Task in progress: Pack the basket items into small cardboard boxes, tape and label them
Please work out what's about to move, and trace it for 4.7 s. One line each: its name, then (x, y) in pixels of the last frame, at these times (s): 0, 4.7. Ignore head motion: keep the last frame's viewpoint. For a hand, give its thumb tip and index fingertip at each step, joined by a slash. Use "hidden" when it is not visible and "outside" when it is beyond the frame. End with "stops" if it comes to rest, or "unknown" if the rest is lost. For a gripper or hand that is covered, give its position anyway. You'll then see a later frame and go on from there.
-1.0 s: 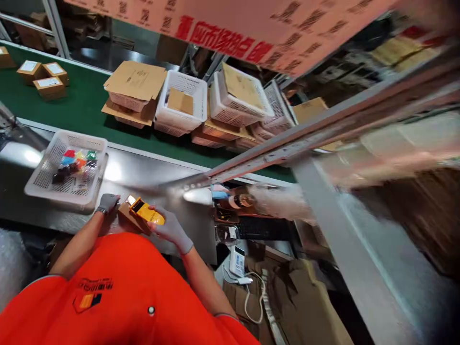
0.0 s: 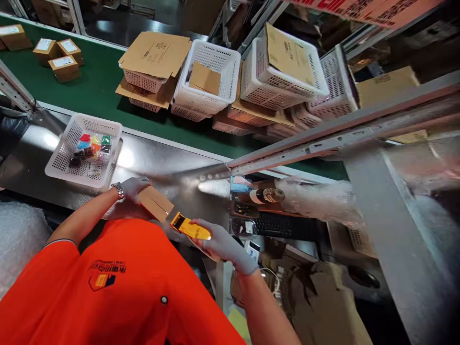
small cardboard box: (155, 202) (146, 199)
yellow tape dispenser: (191, 230) (199, 206)
bunch of colorful small packets: (91, 149) (162, 179)
left hand: (139, 202)/(150, 189) (131, 189)/(135, 176)
right hand: (194, 239)/(188, 224) (164, 187)/(169, 186)

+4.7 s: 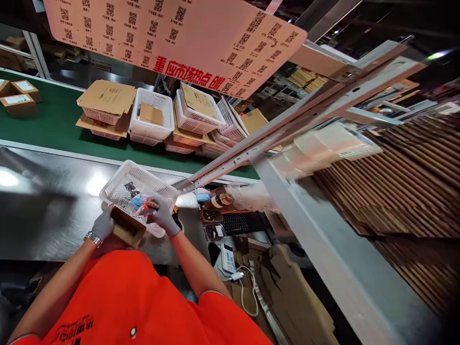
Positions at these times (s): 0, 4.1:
bunch of colorful small packets: (141, 203) (125, 229)
right hand: (143, 211)/(147, 209) (159, 201)/(155, 201)

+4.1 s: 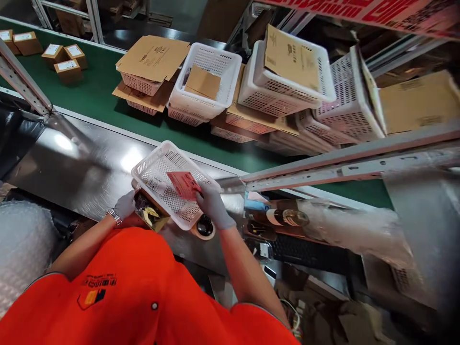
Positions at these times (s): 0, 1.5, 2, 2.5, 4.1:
small cardboard box: (149, 211) (141, 205) (147, 211) (150, 211) (147, 210)
yellow tape dispenser: (204, 225) (204, 225) (204, 225) (204, 225) (154, 203)
left hand: (133, 200)/(139, 190) (137, 220)/(141, 207) unknown
right hand: (193, 193)/(188, 192) (138, 216)/(136, 213) (157, 213)/(154, 201) (164, 215)/(162, 207) (161, 208)/(158, 206)

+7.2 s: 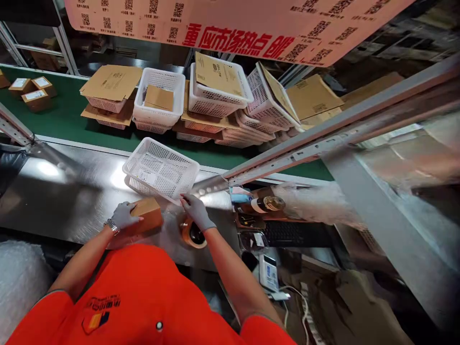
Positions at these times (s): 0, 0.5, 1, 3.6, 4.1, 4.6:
small cardboard box: (146, 216) (147, 214) (149, 213) (146, 204) stops
white shipping label: (149, 176) (155, 174) (162, 172) hidden (176, 231) (143, 205)

